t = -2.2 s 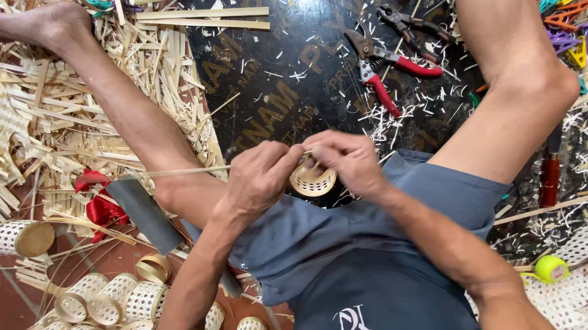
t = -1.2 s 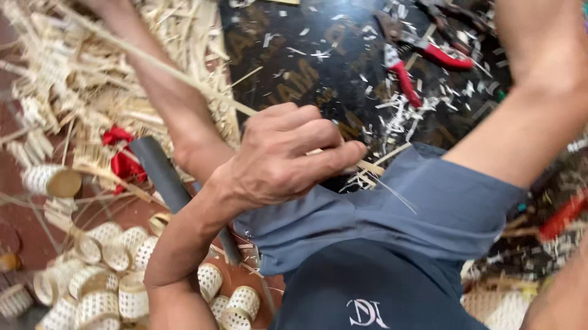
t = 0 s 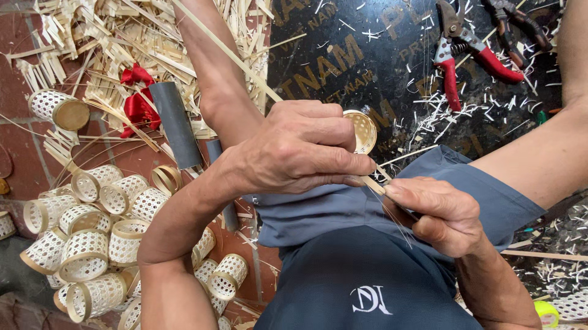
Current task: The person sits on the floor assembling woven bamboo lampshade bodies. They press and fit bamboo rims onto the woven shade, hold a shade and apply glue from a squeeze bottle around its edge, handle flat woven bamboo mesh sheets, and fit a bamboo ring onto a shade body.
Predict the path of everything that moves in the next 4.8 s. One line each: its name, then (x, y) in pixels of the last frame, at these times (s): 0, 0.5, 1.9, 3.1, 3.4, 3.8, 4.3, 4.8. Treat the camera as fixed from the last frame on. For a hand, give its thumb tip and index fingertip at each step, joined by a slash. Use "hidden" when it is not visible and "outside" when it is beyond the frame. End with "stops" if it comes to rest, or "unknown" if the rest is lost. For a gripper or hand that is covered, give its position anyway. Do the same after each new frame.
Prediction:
long thin bamboo strip: (257, 81) (234, 57) outside (289, 33) (301, 45) (323, 30) (353, 3) outside
red-handled knife: (406, 210) (387, 188) (342, 103) (325, 59) (337, 70) (369, 73) (335, 35) (359, 39)
split-off bamboo sliver: hidden hidden (335, 46) outside outside outside outside outside
left hand: (361, 187)/(369, 167) (335, 160)/(342, 140) (274, 31)/outside (265, 18)/outside (265, 28)/outside outside outside outside
right hand: (424, 232)/(396, 190) (401, 205)/(373, 165) (359, 119)/(342, 98) (344, 74)/(316, 41) (363, 82)/(335, 57) (358, 72)/(331, 54) (355, 28)/(319, 10) outside/(336, 15)

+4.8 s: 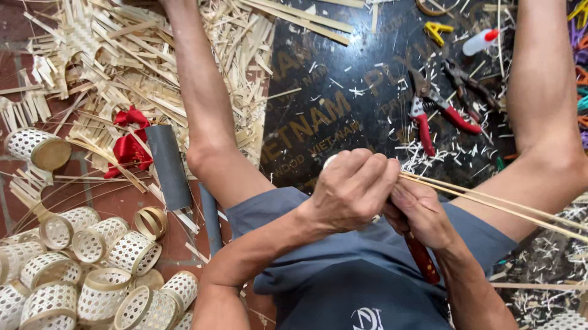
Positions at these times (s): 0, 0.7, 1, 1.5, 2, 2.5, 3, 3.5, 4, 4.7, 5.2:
long thin bamboo strip: (487, 200) (420, 130) (395, 105) (359, 68) (357, 57) (376, 50) outside (380, 159) outside (407, 52) (581, 17)
red-handled knife: (415, 246) (544, 248) outside stops
wide gray plastic pipe: (169, 168) (169, 168) (169, 168) (169, 168) (212, 100) (241, 91) (260, 102) (344, 217) (314, 61) (397, 150) (297, 59)
split-off bamboo sliver: (496, 209) (382, 5) outside hidden hidden hidden hidden outside stops
right hand: (397, 189)/(381, 197) (562, 190)/outside (566, 127)/(579, 116) (374, 46)/(375, 56) (403, 31)/(398, 53) (419, 25)/(412, 46) (567, 97)/(531, 97) (357, 91)/(349, 105) (526, 46)/(502, 31) (379, 19)/(340, 4) outside

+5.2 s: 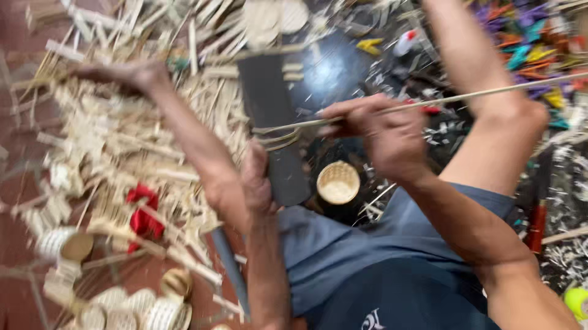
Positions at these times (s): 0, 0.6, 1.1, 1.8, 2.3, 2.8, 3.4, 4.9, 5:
long thin bamboo strip: (404, 107) (320, 149) (319, 136) (284, 206) (260, 252) (228, 131) (238, 149) (295, 71) (306, 66)
wide gray plastic pipe: (274, 130) (323, 147) (297, 136) (251, 282) (254, 229) (178, 159) (205, 138) (172, 199) (172, 199)
narrow gray plastic pipe: (230, 266) (230, 266) (230, 266) (230, 266) (230, 266) (230, 266) (230, 266) (198, 161) (204, 148)
left hand: (256, 155)/(274, 132) (327, 165)/(315, 128) (271, 155)/(285, 127) (87, 14)/(64, 64) (66, 14)/(38, 62) (200, 183)/(185, 170) (214, 168)/(184, 151) (218, 183)/(220, 163) (225, 169)/(229, 145)
right hand: (355, 108)/(335, 113) (328, 146)/(321, 134) (372, 128)/(376, 133) (327, 306)/(242, 284) (276, 235)/(228, 201) (256, 98)/(249, 104) (231, 127)/(224, 121) (309, 76)/(298, 95) (319, 75)/(307, 94)

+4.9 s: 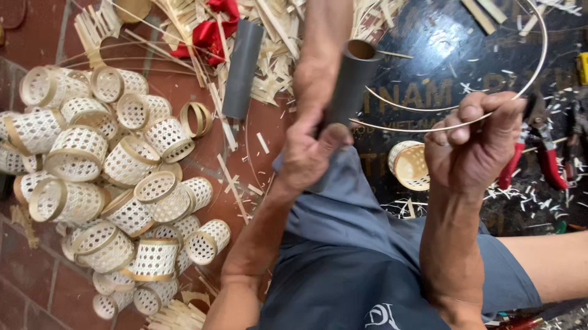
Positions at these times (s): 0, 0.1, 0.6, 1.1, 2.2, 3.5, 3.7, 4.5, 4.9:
small woven bamboo lampshade: (410, 165) (410, 165) (410, 165) (410, 165) (410, 165) (410, 165) (410, 165) (445, 181) (454, 173)
long thin bamboo strip: (519, 93) (537, 102) (559, 167) (398, 99) (489, 118) (491, 309) (550, 320) (532, 211) outside
narrow gray plastic pipe: (342, 105) (377, 114) (435, 153) (425, 196) (296, 136) (262, 161) stops
left hand: (330, 136)/(337, 105) (362, 141)/(371, 104) (391, 157)/(423, 152) (421, 174)/(434, 170) (294, 137)/(295, 128) (460, 232)/(468, 240) (469, 282)/(471, 290) (496, 157)/(498, 151) (461, 151)/(458, 140)
right hand: (524, 113)/(489, 120) (534, 123)/(498, 129) (577, 153)/(543, 159) (438, 159)/(435, 169) (506, 108)/(484, 115) outside (538, 328)/(535, 299) (551, 221)/(558, 218) (523, 155)/(523, 155)

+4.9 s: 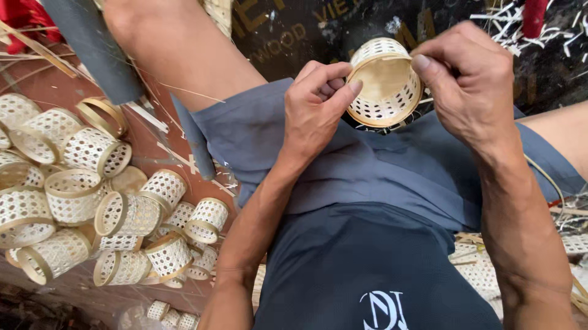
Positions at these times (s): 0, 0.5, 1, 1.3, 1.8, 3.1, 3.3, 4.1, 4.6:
small woven bamboo lampshade: (383, 83) (404, 81) (409, 76) (407, 73) (412, 80) (413, 93) (416, 97) stops
long thin bamboo strip: (537, 168) (582, 158) outside outside (429, 47) (525, 35) (522, 40) (494, 42) outside
left hand: (357, 83)/(352, 69) (375, 78)/(378, 60) (388, 65)/(392, 49) (400, 53)/(398, 45) (398, 59)/(395, 50) (393, 102)/(391, 100) (395, 107)/(393, 104) (393, 107)/(392, 105) (416, 83)/(408, 73)
right hand: (424, 62)/(423, 62) (445, 55)/(444, 51) (444, 42)/(453, 40) (439, 41)/(449, 36) (440, 49)/(456, 34) (408, 87)/(410, 80) (407, 90)/(408, 81) (452, 72)/(476, 71) (452, 68)/(460, 68)

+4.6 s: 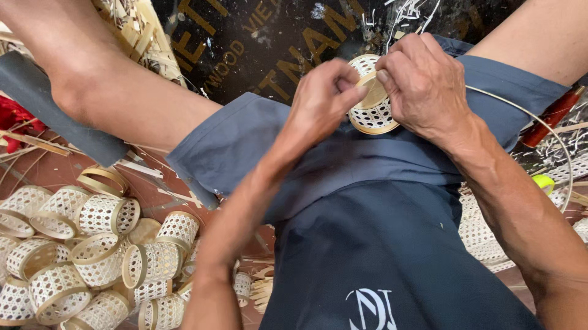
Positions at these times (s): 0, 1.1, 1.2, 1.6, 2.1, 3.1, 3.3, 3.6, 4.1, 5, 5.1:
small woven bamboo lampshade: (374, 94) (370, 92) (370, 93) (370, 94) (374, 96) (367, 110) (363, 109) (360, 110) (358, 114) (354, 107) (354, 106)
long thin bamboo strip: (524, 110) (412, 42) (411, 44) (408, 43) (359, 92) (488, 57) (492, 82) (492, 93) (495, 92) (385, 52) (386, 46)
left hand: (361, 91)/(353, 85) (351, 116)/(348, 111) (352, 116)/(348, 112) (353, 118)/(349, 114) (357, 117)/(352, 114) (353, 112)/(346, 108) (350, 114)/(344, 107) (347, 113)/(347, 102) (346, 113)/(345, 110) (332, 121)/(333, 116) (333, 120)/(334, 116)
right hand: (382, 74)/(388, 72) (355, 104)/(356, 104) (353, 104)/(355, 104) (351, 106)/(349, 103) (382, 72)/(383, 59) (372, 89)/(377, 79) (364, 95)/(365, 88) (361, 97)/(366, 94) (356, 102)/(362, 95) (342, 113)/(340, 110) (340, 115)/(337, 110)

